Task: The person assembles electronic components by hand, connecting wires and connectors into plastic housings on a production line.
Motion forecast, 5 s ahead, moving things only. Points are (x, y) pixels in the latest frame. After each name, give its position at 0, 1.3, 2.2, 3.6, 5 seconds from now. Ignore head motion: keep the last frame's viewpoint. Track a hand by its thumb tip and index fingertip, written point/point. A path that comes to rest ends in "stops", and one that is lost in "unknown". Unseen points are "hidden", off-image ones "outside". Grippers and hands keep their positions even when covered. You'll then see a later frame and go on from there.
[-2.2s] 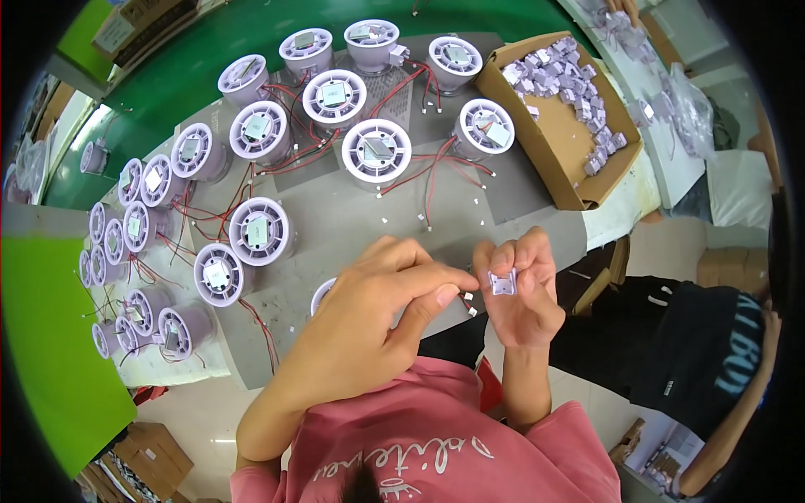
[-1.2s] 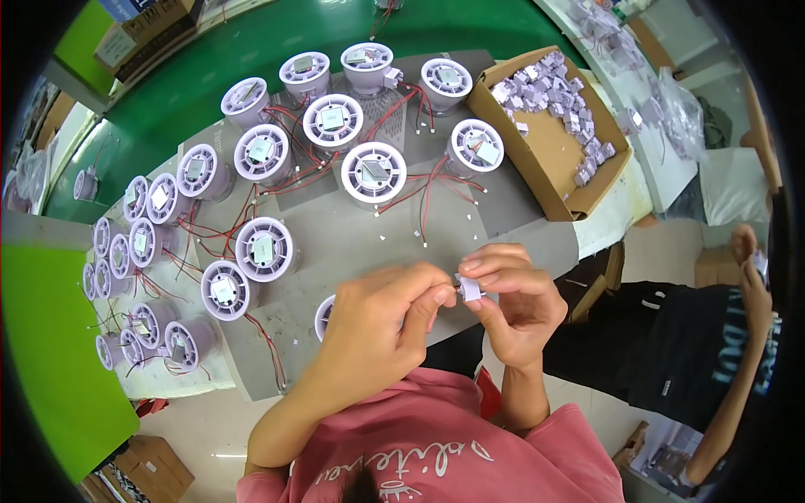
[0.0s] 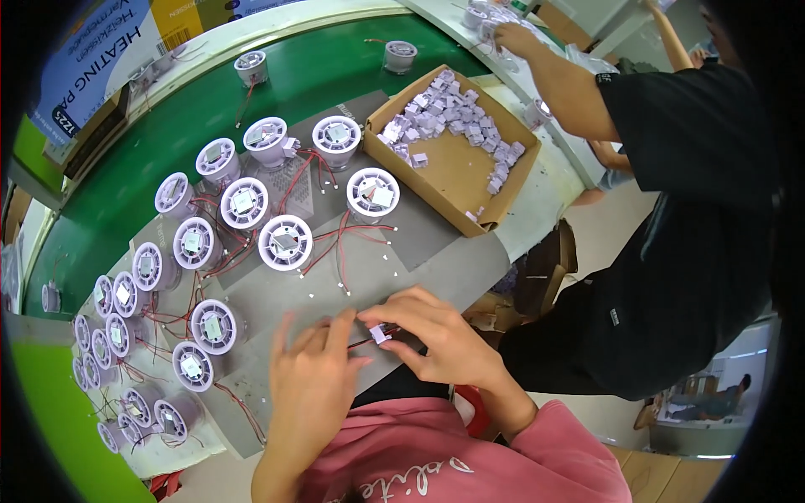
round lilac housing with wires: hidden (307, 400) (305, 426) (72, 241) (72, 241)
small lilac plastic connector: (379, 333) (347, 375) (363, 405) hidden hidden
round lilac housing with wires: (252, 68) (252, 68) (252, 68) (252, 68) (288, 398)
left hand: (362, 361)/(350, 320) (361, 424)/(314, 354) (365, 437)/(323, 380) (100, 199)/(92, 167) (299, 407)/(273, 395)
right hand: (386, 347)/(365, 314) (355, 390)/(347, 370) (359, 411)/(361, 403) (436, 183)/(422, 163) (388, 333)/(379, 281)

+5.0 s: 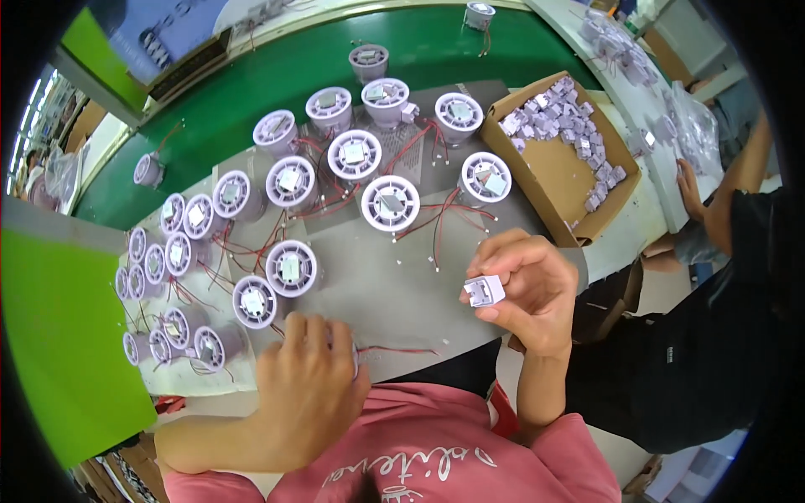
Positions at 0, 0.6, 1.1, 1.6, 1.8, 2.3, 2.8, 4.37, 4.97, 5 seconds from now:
round lilac housing with wires: (345, 356) hidden hidden hidden hidden hidden hidden (356, 376) (361, 389) (361, 389)
small lilac plastic connector: (484, 290) (481, 301) (442, 302) (430, 321) (432, 328) (441, 338) (431, 336) (388, 361) (394, 377) (395, 378)
left hand: (353, 367)/(332, 349) (418, 339)/(423, 328) (406, 319)/(409, 310) (409, 329)/(408, 328) (412, 334)/(410, 334) (422, 345)/(407, 341) (412, 345)/(409, 304) (375, 403)/(362, 337) (373, 414)/(366, 350) (373, 414)/(367, 352)
right hand: (475, 318)/(486, 264) (480, 320)/(479, 278) (441, 321)/(441, 281) (429, 333)/(421, 300) (434, 340)/(422, 309) (432, 349)/(426, 322) (435, 346)/(428, 322) (396, 377)/(388, 347) (401, 384)/(397, 377) (402, 385)/(396, 379)

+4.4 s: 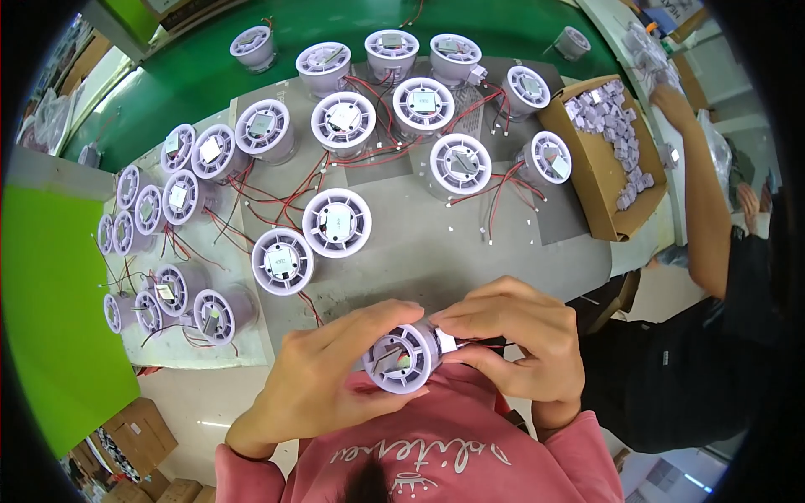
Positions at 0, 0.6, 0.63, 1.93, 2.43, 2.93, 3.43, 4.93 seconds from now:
round lilac housing with wires: (402, 356) (413, 373) (414, 374) (418, 333) (405, 340) (159, 116) (197, 81) (159, 87)
small lilac plastic connector: (445, 340) (456, 359) (457, 359) (456, 318) (437, 329) (185, 64) hidden hidden
round lilac housing with wires: outside outside outside outside outside outside outside (397, 321)
left hand: (418, 386)/(417, 312) (422, 399)/(433, 328) (422, 399)/(434, 331) (434, 352)/(431, 291) (429, 361)/(425, 299) (182, 148)/(162, 66) (213, 66)/(195, 52) (398, 315)/(369, 310)
right hand: (450, 357)/(449, 325) (458, 366)/(465, 359) (460, 367)/(464, 361) (459, 322)/(451, 308) (442, 339)/(436, 319) (532, 279)/(545, 242) (638, 195)/(642, 174) (599, 233)/(630, 189)

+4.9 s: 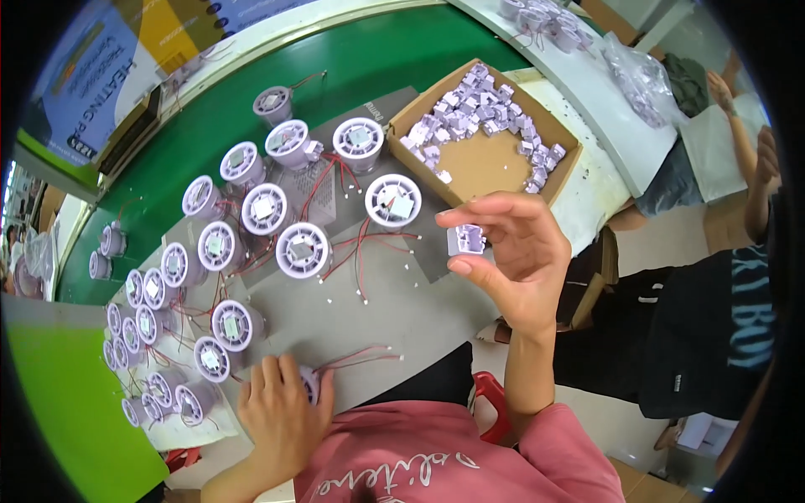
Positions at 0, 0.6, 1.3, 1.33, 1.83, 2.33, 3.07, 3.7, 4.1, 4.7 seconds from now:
round lilac housing with wires: (306, 385) (300, 379) (291, 370) (291, 370) (291, 370) hidden hidden hidden hidden (301, 390)
small lilac plastic connector: (465, 239) (418, 306) (378, 301) (379, 302) (378, 329) (376, 330) (365, 340) (364, 343) (366, 356) (337, 366)
left hand: (321, 377)/(291, 378) (359, 356)/(367, 349) (337, 356)/(339, 350) (337, 355)/(339, 350) (343, 351)/(349, 351) (349, 361)/(350, 366) (355, 356)/(346, 351) (355, 355)/(337, 350) (344, 371)/(325, 357) (323, 411)/(294, 357)
right hand: (448, 263)/(468, 200) (402, 326)/(411, 278) (370, 322)/(374, 290) (372, 321)/(374, 291) (378, 355)/(385, 311) (393, 351)/(370, 301) (368, 361)/(357, 324) (371, 359)/(358, 325) (378, 362)/(357, 341) (350, 376)/(332, 360)

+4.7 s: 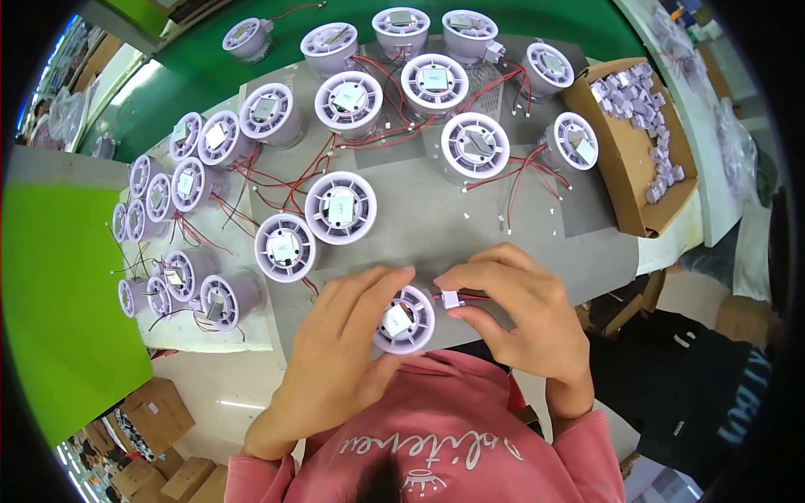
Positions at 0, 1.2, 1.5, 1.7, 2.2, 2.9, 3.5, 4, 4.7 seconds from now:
round lilac housing with wires: (402, 319) (416, 363) (413, 368) (411, 371) (439, 387) (451, 386) (437, 382) (235, 123) hidden
small lilac plastic connector: (450, 298) (481, 344) (476, 355) (472, 359) (505, 377) (513, 362) (496, 349) (298, 75) hidden
left hand: (404, 348)/(407, 274) (429, 422)/(443, 300) (428, 438)/(443, 310) (429, 436)/(436, 310) (454, 427)/(462, 305) (461, 401)/(490, 325) (443, 409)/(471, 338) (278, 201)/(243, 69) (257, 66)/(233, 49)
right hand: (457, 313)/(452, 289) (466, 364)/(482, 334) (456, 378)/(479, 346) (452, 380)/(472, 350) (471, 393)/(496, 369) (494, 351)/(513, 353) (511, 365)/(524, 330) (587, 204)/(598, 171) (597, 131)/(599, 122)

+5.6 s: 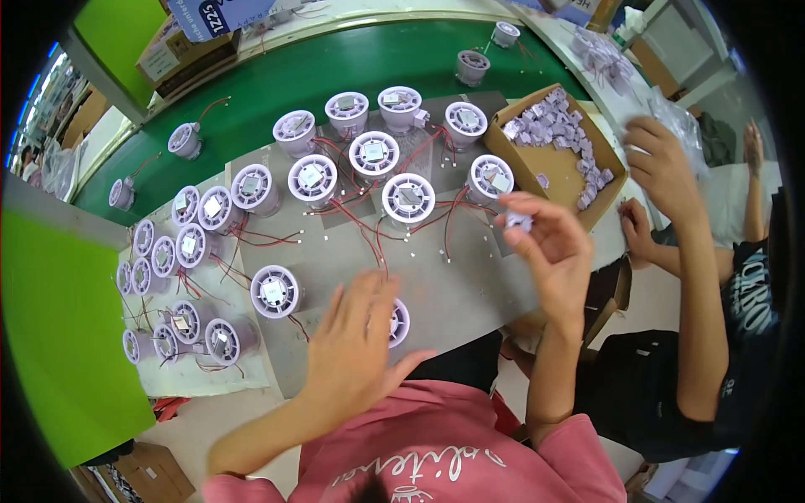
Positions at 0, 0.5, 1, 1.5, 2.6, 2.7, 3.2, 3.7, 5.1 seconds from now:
round lilac housing with wires: (389, 323) hidden hidden hidden hidden hidden hidden (355, 346) (378, 372)
small lilac plastic connector: (518, 221) (433, 281) (446, 273) (442, 283) (424, 296) (423, 296) (421, 299) (397, 317) (420, 346)
left hand: (403, 349)/(406, 310) (363, 333)/(359, 310) (397, 286)/(398, 289) (394, 291)/(400, 291) (406, 305)/(412, 311) (408, 306)/(413, 312) (403, 310)/(391, 291) (378, 357)/(364, 307) (408, 414)/(384, 324)
right hand: (507, 232)/(514, 200) (436, 295)/(419, 257) (438, 285)/(443, 248) (433, 302)/(426, 266) (423, 306)/(406, 273) (425, 308)/(405, 274) (426, 310)/(414, 283) (412, 326)/(391, 305) (420, 359)/(414, 336)

